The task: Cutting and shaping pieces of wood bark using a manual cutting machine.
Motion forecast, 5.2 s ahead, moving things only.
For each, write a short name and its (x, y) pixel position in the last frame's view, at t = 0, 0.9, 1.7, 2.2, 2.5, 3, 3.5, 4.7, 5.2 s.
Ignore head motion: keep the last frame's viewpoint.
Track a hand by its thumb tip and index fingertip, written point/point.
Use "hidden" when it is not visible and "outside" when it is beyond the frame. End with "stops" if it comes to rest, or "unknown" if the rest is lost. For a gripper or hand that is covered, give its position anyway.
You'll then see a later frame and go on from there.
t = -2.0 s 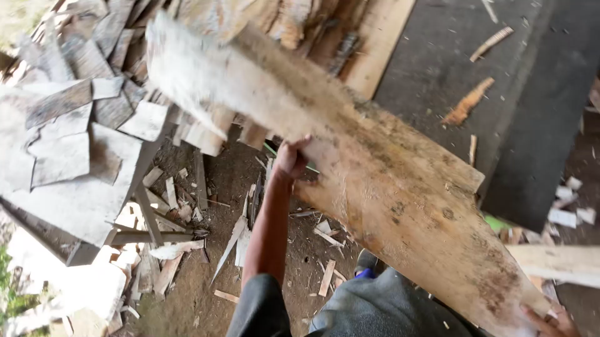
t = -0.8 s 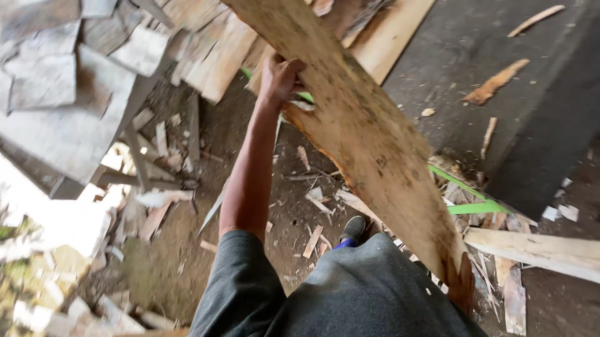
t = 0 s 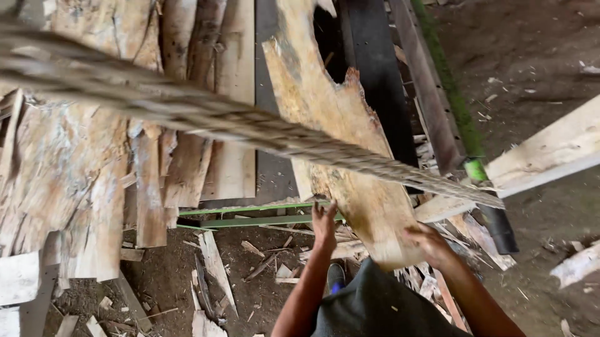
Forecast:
long pale wood sheet with a notch: (323, 117) (357, 114) (358, 99) (360, 100) (360, 97) (359, 91) (364, 74) (353, 94) (362, 102)
green cutter blade lever with black handle: (455, 131) (455, 131) (461, 134) (461, 130) (460, 133) (444, 149) (444, 154) (451, 143) (483, 130)
left hand: (334, 199)/(313, 198) (367, 203)/(364, 200) (367, 197)/(378, 201) (386, 204)/(380, 191) (384, 195)/(379, 186) (383, 189)/(377, 179) (384, 160)/(374, 147) (363, 201)/(364, 204) (356, 200)/(367, 202)
right hand: (405, 234)/(403, 229) (428, 244)/(426, 240) (485, 223)/(482, 205) (490, 228)/(488, 206) (492, 233)/(489, 210) (467, 235)/(474, 216) (461, 236)/(473, 220) (463, 224)/(472, 210) (413, 244)/(421, 224)

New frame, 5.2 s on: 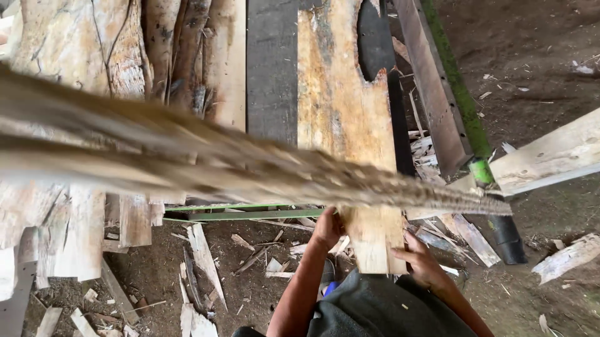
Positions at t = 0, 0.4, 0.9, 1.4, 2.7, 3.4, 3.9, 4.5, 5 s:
long pale wood sheet with a notch: (343, 103) (351, 109) (327, 129) (149, 168) hidden hidden hidden hidden hidden
short orange-brown bark sheet: (75, 51) (75, 51) (75, 51) (75, 51) (75, 51) (75, 51) (75, 51) (30, 124) (34, 126)
left hand: (337, 204)/(348, 205) (297, 155)/(309, 164) (297, 170)/(303, 169) (156, 245)/(154, 238) (88, 287)/(90, 285) (100, 262)/(96, 258) (97, 223)/(83, 221) (110, 231)/(95, 222) (116, 231)/(99, 221)
right hand: (392, 249)/(401, 227) (420, 257)/(421, 241) (391, 271)/(398, 251) (323, 243)/(314, 221) (217, 257)/(213, 251) (209, 251)/(209, 241) (154, 225)/(158, 214) (126, 167)/(137, 149) (125, 162)/(133, 157)

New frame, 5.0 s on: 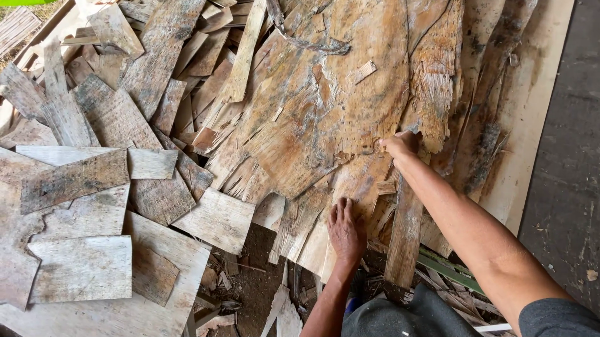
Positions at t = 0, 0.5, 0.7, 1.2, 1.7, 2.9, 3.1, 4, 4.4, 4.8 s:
short orange-brown bark sheet: (372, 67) (371, 69) (369, 69) (381, 45) (426, 154) (534, 282) (528, 278) (590, 266) outside outside
small rectangular wood chip: (364, 72) (364, 72) (358, 72) (370, 36) (437, 160) (493, 210) stops
left hand: (358, 221)/(347, 200) (356, 225)/(347, 201) (357, 223)/(346, 199) (356, 223)/(348, 199) (411, 237)/(392, 217) (491, 299)/(464, 265) (503, 317)/(495, 313) outside outside outside
right hand: (382, 144)/(390, 142) (381, 131)/(388, 128) (378, 123)/(382, 125) (418, 78)/(420, 80) (497, 232)/(496, 229) outside outside outside outside outside

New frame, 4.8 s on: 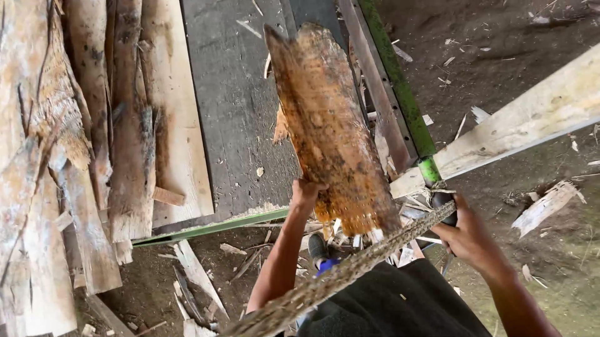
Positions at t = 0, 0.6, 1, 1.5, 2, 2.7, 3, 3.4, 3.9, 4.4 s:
short orange-brown bark sheet: (330, 136) (324, 91) (329, 90) (326, 88) (325, 94) (316, 106) (313, 113) (292, 135) (271, 166) (267, 189)
green cutter blade lever with black handle: (408, 134) (403, 135) (407, 135) (391, 155) (395, 154) (399, 144) (398, 141) (403, 140) (406, 128) (406, 128)
left hand: (325, 184)/(324, 178) (321, 140)/(316, 138) (322, 135)/(317, 132) (320, 139)/(315, 136) (318, 141)/(312, 137) (311, 151)/(303, 152) (305, 162)/(297, 160) (269, 178)/(269, 174) (237, 224)/(240, 223) (231, 247)/(235, 235)
right hand: (431, 224)/(441, 194) (434, 223)/(443, 192) (439, 222)/(446, 194) (411, 224)/(416, 210) (414, 229)/(421, 213) (423, 227)/(434, 206) (424, 224)/(431, 203) (433, 228)/(428, 211) (349, 180)/(345, 175) (315, 152)/(317, 150)

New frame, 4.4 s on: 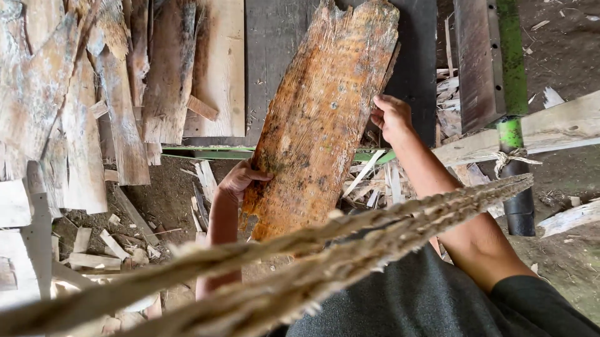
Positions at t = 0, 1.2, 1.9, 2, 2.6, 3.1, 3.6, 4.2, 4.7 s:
short orange-brown bark sheet: (317, 126) (289, 153) (300, 84) (304, 79) (312, 82) (394, 63) (402, 44) (404, 46) (399, 51)
green cutter blade lever with black handle: (493, 82) (493, 82) (493, 82) (493, 82) (493, 82) (505, 87) (480, 96) (492, 93) (529, 66)
left hand: (271, 177)/(276, 167) (241, 207)/(238, 199) (263, 191)/(258, 186) (273, 191)/(268, 187) (305, 169)/(304, 163) (364, 122)/(357, 104) (371, 100)/(362, 80) stops
right hand: (376, 98)/(378, 97) (357, 122)/(364, 112) (444, 251)/(447, 225) (453, 220)/(473, 199) (470, 205)/(462, 199) (503, 212)/(508, 177) (478, 195)/(492, 176) (491, 198)/(505, 173) (515, 194)/(520, 177)

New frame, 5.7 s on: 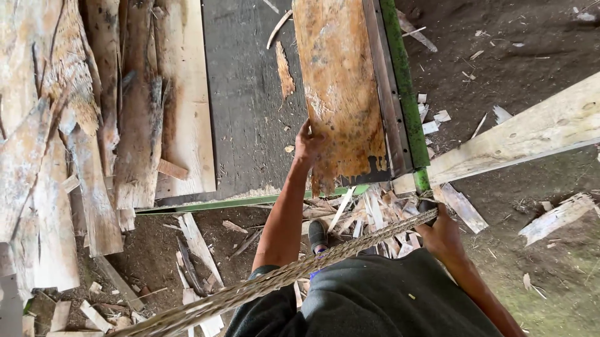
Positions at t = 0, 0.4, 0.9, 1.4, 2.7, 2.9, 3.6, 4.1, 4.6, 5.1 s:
short orange-brown bark sheet: (339, 82) (335, 96) (307, 143) (267, 222) (331, 127) (345, 102) (352, 85) (353, 82) (352, 85) (337, 83)
green cutter blade lever with black handle: (406, 142) (413, 138) (423, 121) (423, 121) (423, 121) (419, 122) (413, 135) (413, 134) (422, 132) (414, 139)
left hand: (323, 137)/(310, 118) (315, 163)/(304, 145) (252, 221)/(253, 204) (199, 273)/(207, 259) (314, 182)/(313, 177) (323, 157)/(322, 152) (336, 131)/(334, 126) (335, 127)/(331, 121) (334, 129)/(332, 122) (330, 136)/(325, 130)
right hand: (418, 224)/(430, 208) (422, 226)/(436, 204) (388, 211)/(404, 197) (347, 178)/(332, 168) (469, 212)/(456, 200) (458, 218)/(443, 188) (421, 217)/(442, 185) (427, 217)/(445, 184) (434, 211)/(448, 204) (421, 217)/(429, 197)

